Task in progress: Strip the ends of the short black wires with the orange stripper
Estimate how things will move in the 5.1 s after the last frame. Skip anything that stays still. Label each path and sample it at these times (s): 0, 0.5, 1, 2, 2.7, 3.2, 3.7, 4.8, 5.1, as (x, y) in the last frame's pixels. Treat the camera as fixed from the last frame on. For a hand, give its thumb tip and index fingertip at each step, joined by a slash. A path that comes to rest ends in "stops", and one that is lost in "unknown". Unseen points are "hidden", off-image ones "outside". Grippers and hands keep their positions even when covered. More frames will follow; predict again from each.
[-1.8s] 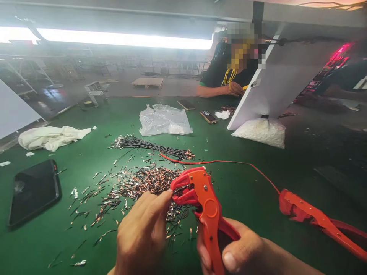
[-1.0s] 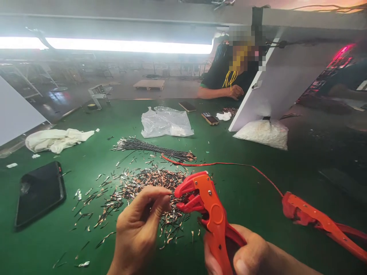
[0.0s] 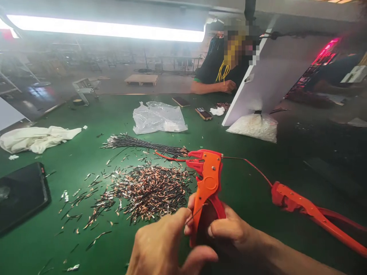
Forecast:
orange wire stripper: (209, 183) (209, 183) (203, 196) (196, 202) (211, 183) (212, 189) (208, 206) (208, 213) (210, 212)
short black wire: (195, 214) (179, 208) hidden hidden hidden hidden hidden hidden hidden
short black wire: hidden hidden hidden hidden hidden (174, 189) (168, 194) (167, 198) (168, 198)
left hand: (204, 241)/(190, 212) (177, 212)/(177, 202) (171, 206)/(175, 205) (178, 215)/(183, 221) (189, 223)/(198, 217) (165, 204)/(172, 198) (157, 196)/(163, 197) (157, 199)/(165, 204) (158, 198)/(166, 201)
right hand: (212, 242)/(192, 212) (212, 240)/(194, 208) (201, 247)/(187, 223) (191, 225)/(191, 241) (202, 209)/(197, 206) (210, 231)/(199, 222) (216, 262)/(203, 250) (211, 266)/(209, 262) (211, 264)/(212, 259)

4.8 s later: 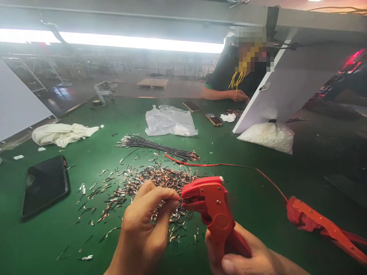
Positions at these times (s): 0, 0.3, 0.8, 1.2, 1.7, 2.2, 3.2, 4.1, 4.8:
orange wire stripper: (220, 220) (222, 219) (221, 215) (216, 213) (217, 216) (222, 218) (218, 218) (213, 218) (214, 216)
left hand: (171, 200)/(179, 206) (172, 199)/(180, 203) (174, 195)/(180, 205) (172, 198)/(176, 207) (171, 198)/(176, 209) (172, 198)/(179, 209) (170, 202)/(176, 212) (167, 196)/(167, 218) (166, 206)/(168, 225)
right hand: (224, 274)/(220, 271) (224, 273)/(223, 268) (222, 248)/(221, 259) (223, 255)/(220, 267) (220, 256)/(218, 267) (219, 255)/(219, 256) (219, 256)/(223, 267) (223, 264)/(217, 263) outside/(216, 274)

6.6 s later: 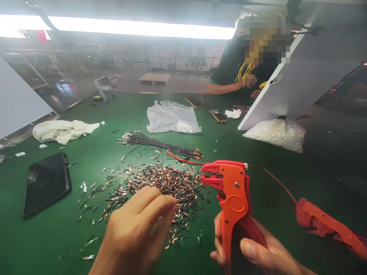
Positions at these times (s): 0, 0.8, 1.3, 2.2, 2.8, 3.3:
orange wire stripper: (235, 202) (228, 201) (218, 217) (230, 183) (230, 195) (231, 194)
short black wire: (179, 203) (136, 252) (140, 241) hidden hidden hidden
short black wire: hidden hidden hidden (202, 216) (209, 231) hidden
left hand: (168, 206)/(174, 211) (194, 227)/(197, 243) (198, 241)/(206, 246) (185, 220)/(194, 218) (196, 228)/(199, 233) (176, 210)/(182, 204)
right hand: (241, 247)/(220, 243) (214, 231)/(214, 225) (208, 238)/(205, 236) (209, 207)/(211, 202) (216, 227)/(212, 223) (233, 245)/(216, 227)

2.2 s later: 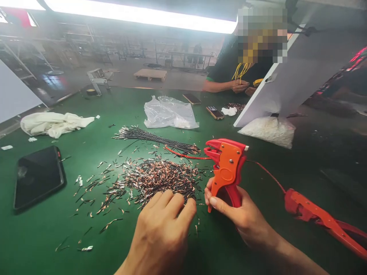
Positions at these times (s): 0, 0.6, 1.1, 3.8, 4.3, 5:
orange wire stripper: (227, 173) (227, 183) (228, 183) (222, 185) (213, 196) (218, 200)
short black wire: (200, 204) (207, 217) hidden (199, 214) (204, 201) (195, 199)
left hand: (184, 208)/(193, 207) (195, 215)/(198, 220) (177, 197)/(182, 192) (183, 203)/(185, 203) (184, 207)/(195, 206) (187, 203)/(197, 193)
right hand: (207, 196)/(209, 191) (214, 213)/(210, 210) (230, 227)/(214, 213) (229, 248)/(203, 204) (242, 253)/(208, 232) (245, 256)/(217, 241)

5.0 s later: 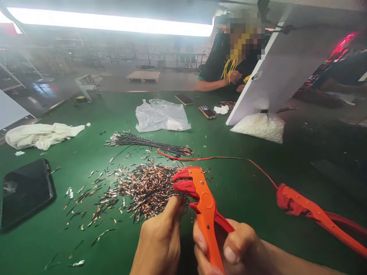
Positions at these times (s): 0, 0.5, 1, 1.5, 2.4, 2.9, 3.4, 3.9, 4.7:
orange wire stripper: (206, 203) (205, 206) (205, 204) (204, 200) (211, 206) (210, 210) (211, 214) (213, 213) (210, 210)
short black wire: (186, 203) (188, 204) hidden hidden hidden (172, 193) stops
left hand: (178, 209)/(188, 197) (183, 214)/(192, 217) (185, 218)/(196, 216) (183, 214)/(191, 216) (153, 198)/(160, 186) (158, 201)/(167, 192) (154, 200)/(169, 195) (155, 201)/(170, 196) (162, 201)/(168, 204)
right hand: (233, 259)/(204, 247) (230, 257)/(203, 253) (219, 243)/(204, 250) (208, 211)/(209, 243) (222, 244)/(203, 249) (221, 254)/(203, 254) (217, 265)/(206, 260) (219, 261)/(213, 262) (215, 251)/(212, 262)

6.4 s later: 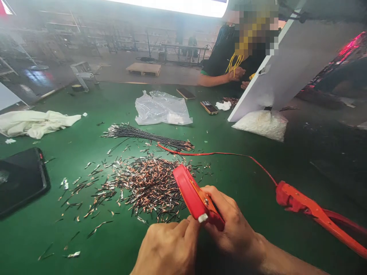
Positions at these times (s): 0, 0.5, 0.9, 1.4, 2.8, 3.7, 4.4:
orange wire stripper: (202, 204) (203, 184) (206, 181) (191, 205) (206, 187) (217, 191) (208, 188)
short black wire: hidden hidden hidden hidden hidden (165, 181) (173, 187)
left hand: (180, 230)/(199, 236) (177, 220)/(190, 232) (178, 220)/(188, 233) (176, 230)/(191, 237) (186, 212)/(190, 225) (152, 192)/(159, 187) (165, 194)/(172, 193)
right hand: (200, 215)/(196, 204) (199, 204)/(197, 200) (198, 200)/(198, 202) (198, 207)/(193, 198) (195, 209)/(194, 210) (221, 233)/(205, 224) (223, 226)/(206, 229)

